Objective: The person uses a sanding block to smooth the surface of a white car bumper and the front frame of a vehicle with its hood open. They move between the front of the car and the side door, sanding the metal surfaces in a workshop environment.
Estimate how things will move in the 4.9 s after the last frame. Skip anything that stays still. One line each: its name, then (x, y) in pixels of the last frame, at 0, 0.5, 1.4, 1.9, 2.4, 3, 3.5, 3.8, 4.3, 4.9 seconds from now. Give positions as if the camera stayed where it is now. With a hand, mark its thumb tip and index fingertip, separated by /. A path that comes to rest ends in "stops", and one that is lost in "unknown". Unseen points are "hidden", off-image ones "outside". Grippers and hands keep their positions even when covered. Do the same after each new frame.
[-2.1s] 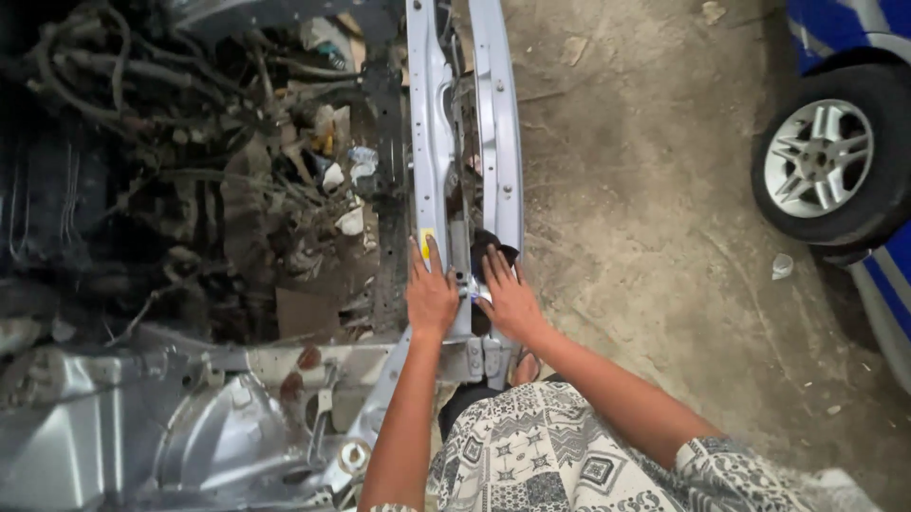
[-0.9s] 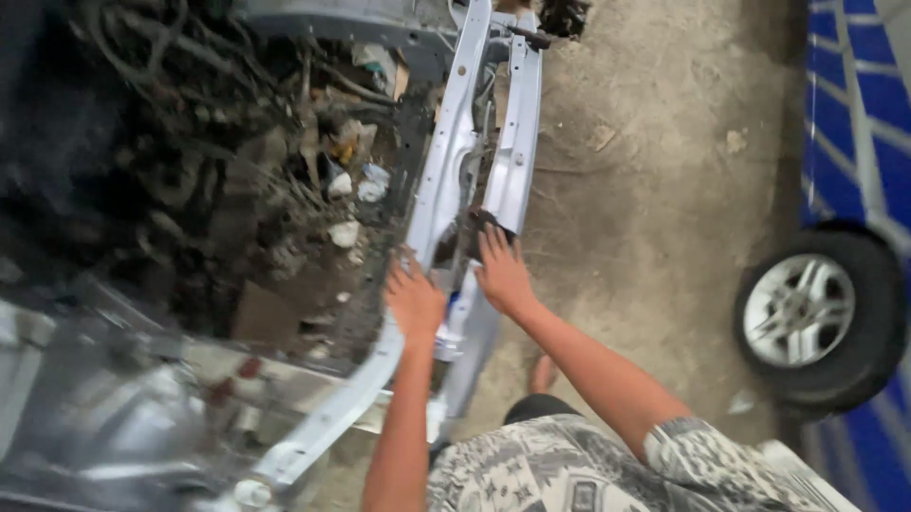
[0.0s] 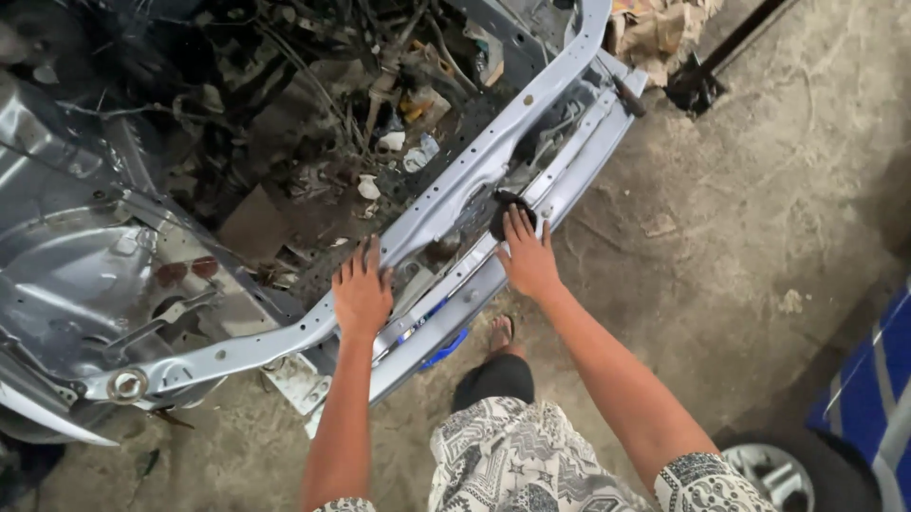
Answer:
black sanding pad: (511, 215) (526, 206) (519, 149) (579, 108) (578, 61) stops
long screwdriver with black and red handle: (623, 94) (623, 94) (623, 94) (623, 94) (620, 85) (627, 117) (720, 97) (715, 35) (621, 17) (573, 33)
left hand: (389, 267)/(374, 238) (401, 255)/(379, 229) (473, 171)/(434, 166) (582, 121)/(563, 105) (619, 63)/(619, 41) (587, 101)/(580, 86) (573, 68)/(563, 46) (565, 70)/(554, 61) (558, 72)/(548, 71) (555, 77)/(551, 67)
right hand: (497, 249)/(505, 215) (542, 220)/(526, 196) (539, 143)/(525, 131) (600, 87)/(593, 74) (668, 28)/(672, 9) (665, 87)/(665, 82) (787, 37)/(792, 21) outside outside outside

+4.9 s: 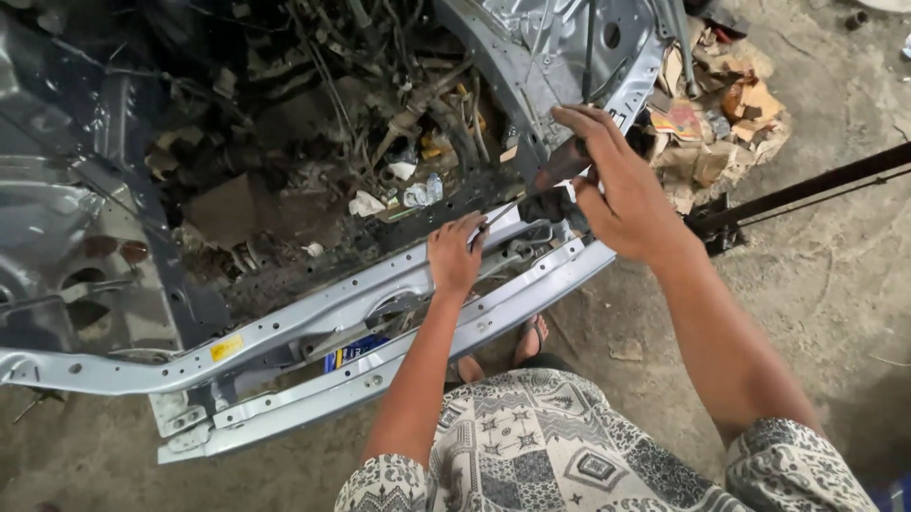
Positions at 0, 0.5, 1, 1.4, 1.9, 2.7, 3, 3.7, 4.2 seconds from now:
right hand: (576, 176)/(556, 116) (576, 158)/(550, 110) (526, 174)/(553, 139) (524, 172)/(543, 131) (513, 179)/(548, 148) (519, 162)/(531, 142) (559, 162)/(528, 128) (514, 181)/(538, 129) (547, 162)/(563, 121)

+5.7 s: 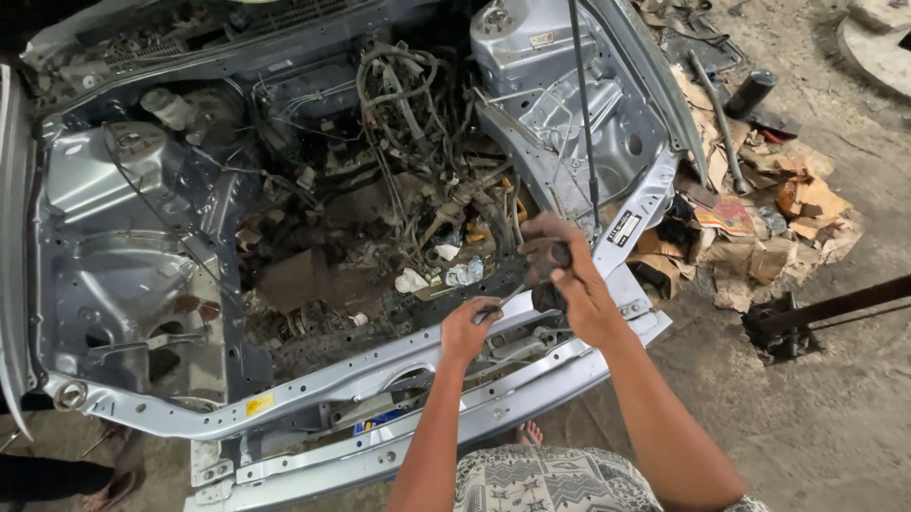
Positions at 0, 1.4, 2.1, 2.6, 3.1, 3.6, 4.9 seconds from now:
right hand: (553, 264)/(542, 217) (545, 278)/(526, 255) (535, 278)/(543, 238) (557, 270)/(540, 231) (550, 280)/(529, 253) (526, 290)/(551, 267) (536, 286)/(554, 265)

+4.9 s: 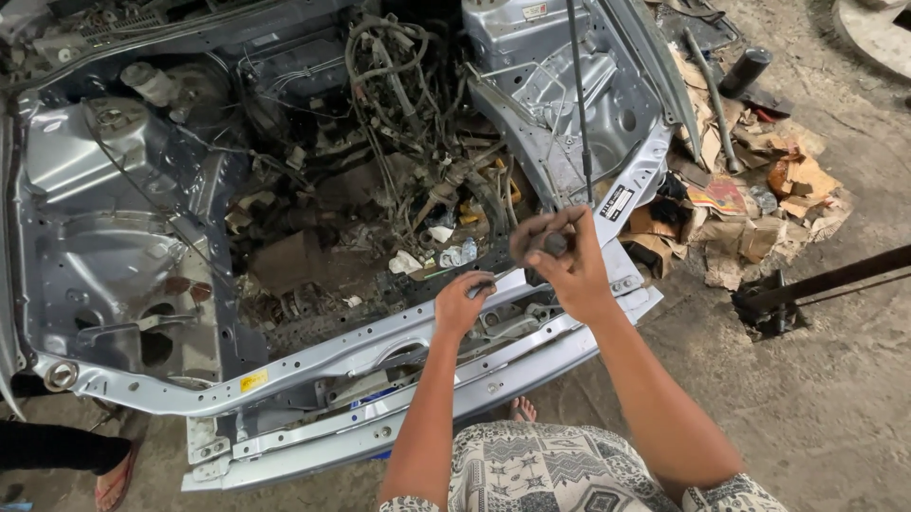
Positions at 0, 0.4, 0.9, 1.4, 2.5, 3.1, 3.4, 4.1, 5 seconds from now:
right hand: (532, 248)/(550, 228) (526, 251)/(553, 226) (536, 241)/(559, 225) (555, 242)/(553, 206) (526, 252)/(545, 223) (563, 242)/(554, 204) (540, 248)/(569, 225) (557, 246)/(547, 217) (562, 250)/(550, 228)

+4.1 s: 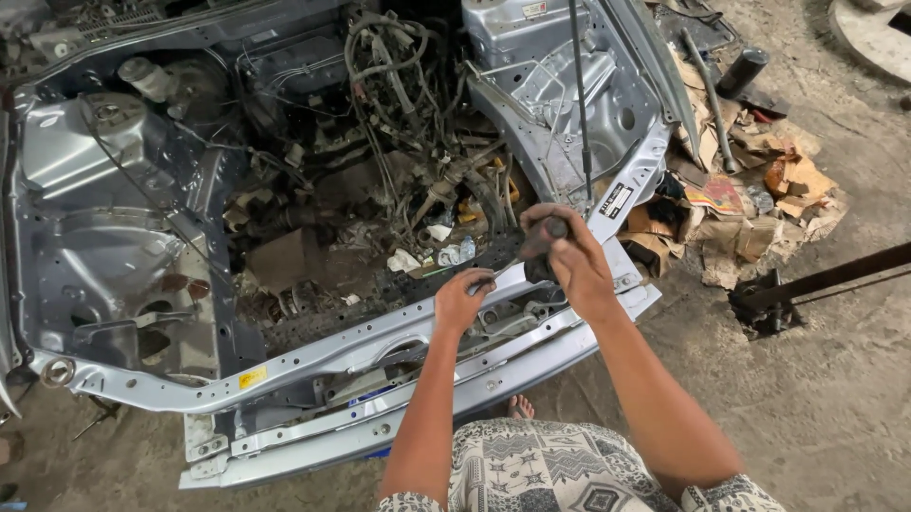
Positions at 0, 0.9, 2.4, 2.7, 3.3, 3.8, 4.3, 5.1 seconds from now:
long screwdriver with black and red handle: (539, 240) (541, 248) (309, 420) outside outside outside outside outside
left hand: (494, 282)/(492, 276) (492, 282)/(492, 276) (379, 453)/(388, 446) outside outside outside outside outside
right hand: (555, 238)/(545, 209) (560, 242)/(548, 220) (323, 368)/(313, 349) outside outside outside outside outside

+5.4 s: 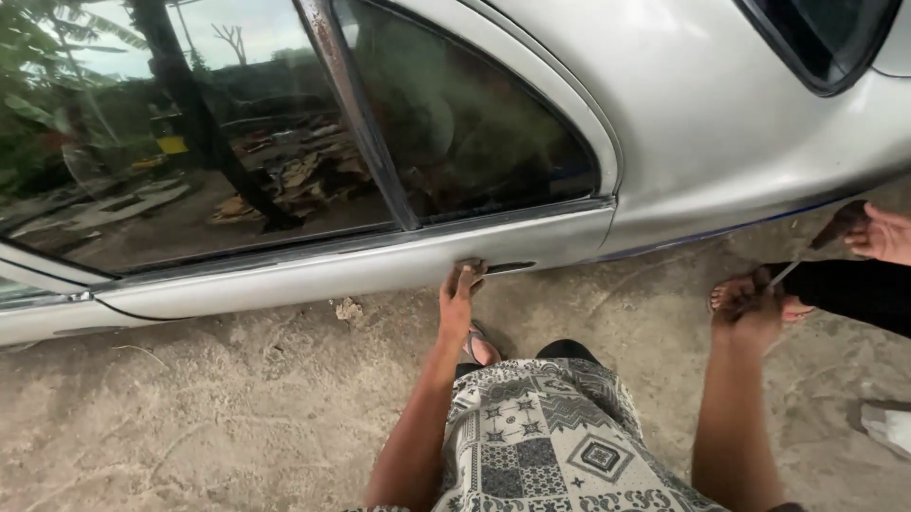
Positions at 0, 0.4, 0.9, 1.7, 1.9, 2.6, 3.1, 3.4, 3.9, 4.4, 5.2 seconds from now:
long screwdriver with black and red handle: (824, 238) outside hidden hidden hidden hidden hidden hidden hidden hidden hidden
left hand: (468, 268)/(480, 262) (486, 264)/(483, 249) (436, 235)/(400, 198) (309, 443)/(281, 454) outside outside outside outside outside outside outside
right hand: (770, 282)/(774, 279) (640, 288)/(668, 272) (508, 184)/(548, 136) (330, 411)/(291, 408) outside outside outside outside outside outside outside

